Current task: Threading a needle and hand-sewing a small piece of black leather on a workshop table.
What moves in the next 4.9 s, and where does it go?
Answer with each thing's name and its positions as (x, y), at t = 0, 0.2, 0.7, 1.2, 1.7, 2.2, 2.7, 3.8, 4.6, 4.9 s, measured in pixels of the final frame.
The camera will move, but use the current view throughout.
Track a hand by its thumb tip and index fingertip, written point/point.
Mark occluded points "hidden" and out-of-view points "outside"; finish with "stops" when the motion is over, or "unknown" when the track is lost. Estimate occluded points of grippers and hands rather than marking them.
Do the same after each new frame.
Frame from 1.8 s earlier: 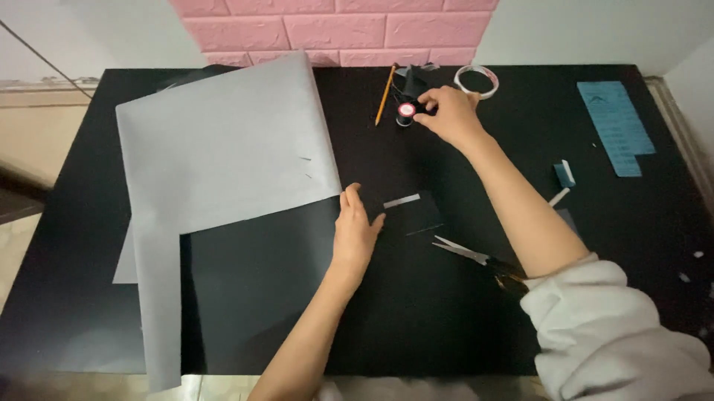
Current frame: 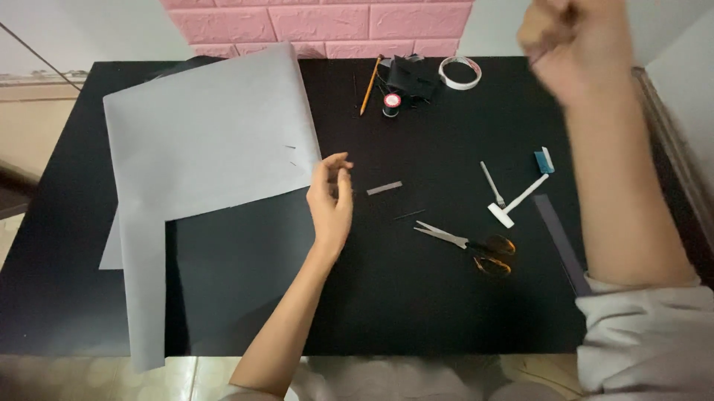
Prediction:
sewing needle: hidden hidden (395, 178) (355, 174) (241, 174) (276, 177) (282, 176) hidden (349, 83) (336, 76)
left hand: (341, 172)/(346, 158) (374, 162)/(382, 144) (389, 177)/(398, 172) (348, 167)/(359, 174) (232, 170)/(243, 177) (270, 173)/(279, 169) (276, 171)/(284, 169) (389, 71)/(403, 76) (347, 89)/(361, 98) (334, 77)/(351, 82)
right hand: outside/(575, 12) (446, 86)/(445, 88) (400, 183)/(403, 191) (414, 188)/(413, 192) (509, 106)/(503, 110) (424, 83)/(413, 83) (433, 93)/(434, 89) (417, 33)/(413, 34) (438, 69)/(441, 66) (454, 56)/(457, 52)

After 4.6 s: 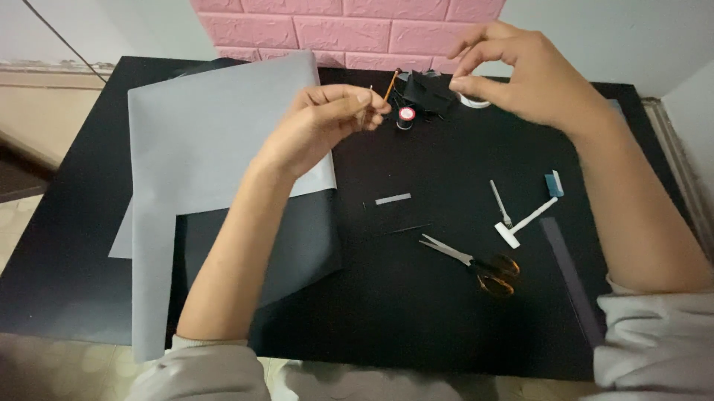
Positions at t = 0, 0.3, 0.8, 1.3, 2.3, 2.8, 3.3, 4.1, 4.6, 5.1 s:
white tape roll: (474, 96) (474, 96) (474, 96) (474, 96) (474, 96) (474, 96) (474, 96) (473, 90) (470, 88) (477, 134)
sewing needle: (369, 96) (357, 88) (351, 92) (348, 89) (371, 148) (397, 127) (421, 108) (422, 110) (432, 117) (451, 128)
left hand: (367, 102)/(380, 111) (355, 89)/(371, 95) (352, 86)/(359, 99) (349, 84)/(358, 98) (379, 138)/(387, 144) (397, 124)/(404, 131) (415, 107)/(426, 108) (422, 106)/(428, 103) (456, 97)/(460, 99) (452, 115)/(457, 121)
right hand: (456, 88)/(459, 85) (473, 77)/(476, 73) (494, 68)/(499, 68) (500, 77)/(502, 74) (396, 153)/(399, 149) (413, 126)/(399, 123) (458, 89)/(458, 95) (479, 105)/(474, 103) (494, 95)/(485, 95) (501, 119)/(494, 120)

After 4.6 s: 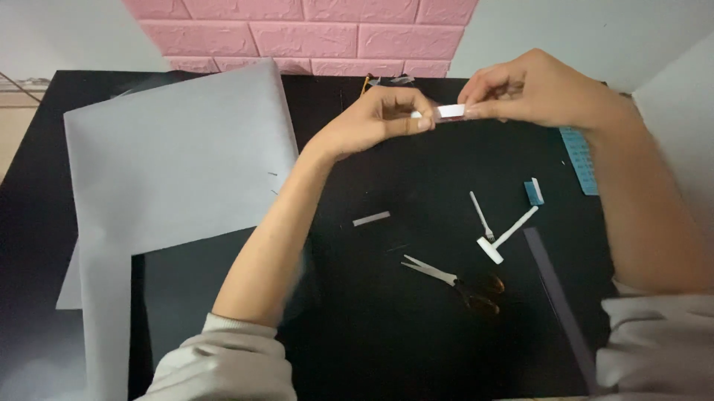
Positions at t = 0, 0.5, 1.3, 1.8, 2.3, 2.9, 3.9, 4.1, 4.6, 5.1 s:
black thread spool with red end: (379, 129) (379, 129) (379, 129) (379, 129) (379, 129) (379, 129) (379, 129) (379, 129) (389, 145) (502, 198)
white tape roll: (444, 113) (456, 173) (458, 129) (446, 98) (505, 61) (453, 87) stops
sewing needle: (406, 138) (426, 165) hidden hidden hidden (339, 258) (354, 296) (325, 298) (336, 261) (432, 239)
left hand: (429, 126)/(434, 127) (426, 152)/(432, 157) (437, 154)/(436, 154) (447, 198)/(451, 198) (391, 248)/(390, 250) (336, 261)/(339, 265) (355, 296)/(354, 292) (326, 299)/(327, 293) (339, 258)/(336, 256) (434, 229)/(447, 231)
right hand: (471, 118)/(461, 116) (480, 152)/(472, 152) (475, 143)/(473, 146) (465, 120)/(466, 125) (507, 76)/(505, 82) (449, 107)/(453, 105) (423, 170)/(417, 160) (389, 142)/(386, 115) (391, 156)/(393, 123) (516, 214)/(503, 172)

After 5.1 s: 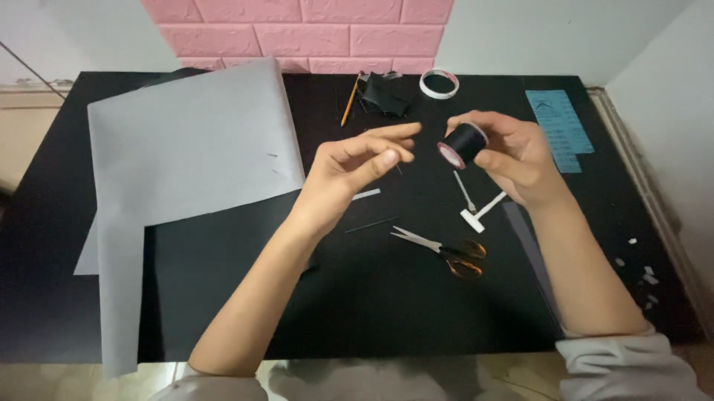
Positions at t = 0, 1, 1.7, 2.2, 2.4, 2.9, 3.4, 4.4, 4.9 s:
black thread spool with red end: (462, 145) (497, 153) (461, 224) (461, 244) (461, 228) (445, 167) (408, 133) (416, 125) (416, 125)
sewing needle: (397, 165) (338, 181) (233, 186) hidden hidden hidden hidden (408, 121) (443, 149)
left hand: (398, 155)/(410, 158) (340, 171)/(345, 172) (233, 177)/(238, 179) (128, 259)/(117, 282) (102, 277)/(101, 296) (57, 274)/(55, 300) (239, 212)/(248, 211) (407, 117)/(421, 113) (441, 138)/(447, 132)
right hand: (474, 156)/(462, 122) (509, 159)/(490, 155) (459, 191)/(438, 202) (454, 232)/(449, 240) (466, 211)/(454, 223) (446, 157)/(439, 154) (394, 134)/(402, 127) (454, 131)/(460, 130) (495, 130)/(495, 134)

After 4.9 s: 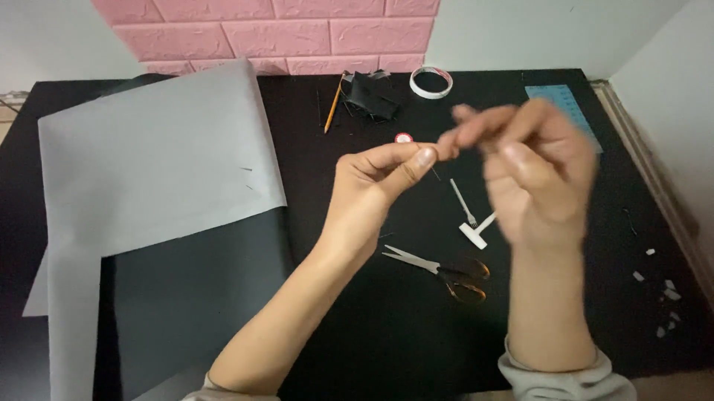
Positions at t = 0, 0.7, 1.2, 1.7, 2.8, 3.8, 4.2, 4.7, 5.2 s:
sewing needle: (434, 169) (435, 208) (385, 158) (402, 161) (422, 170) (443, 175) (444, 180) stops
left hand: (431, 157)/(439, 148) (443, 213)/(445, 208) (393, 170)/(409, 159) (398, 164)/(405, 169) (412, 183)/(416, 179) (432, 192)/(437, 178) (432, 189)/(442, 189) (437, 192)/(445, 188) (435, 192)/(444, 194)
right hand: (501, 149)/(502, 155) (488, 151)/(470, 152) (465, 145)/(460, 142) (422, 155)/(418, 153) (438, 155)/(439, 158) (454, 160)/(457, 166) (455, 171)/(456, 174) (459, 176)/(462, 176) (457, 178)/(460, 178)

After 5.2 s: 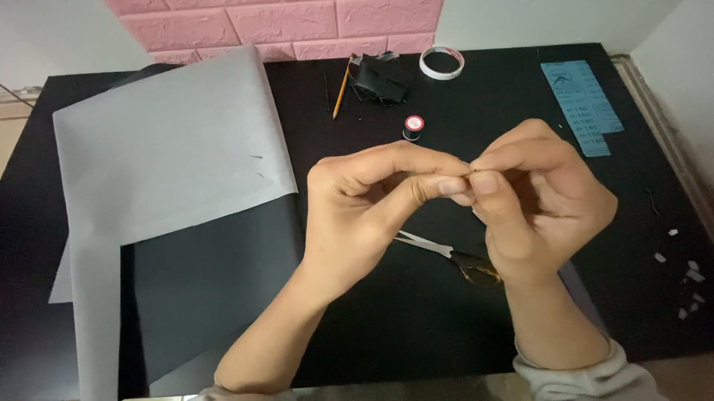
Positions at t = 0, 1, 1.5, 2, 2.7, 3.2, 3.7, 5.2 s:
sewing needle: (469, 172) (464, 175) (469, 173) (474, 177) (482, 186) (486, 192) (486, 194) (484, 201)
left hand: (456, 180)/(465, 181) (453, 180)/(463, 180) (454, 180)/(467, 176) (461, 183)/(468, 183) (455, 178)/(476, 186) (456, 184)/(478, 192) (459, 187)/(480, 192) (457, 192)/(478, 202)
right hand: (478, 164)/(480, 164) (474, 167)/(476, 162) (483, 161)/(483, 159) (478, 171)/(490, 171) (490, 182)/(499, 179) stops

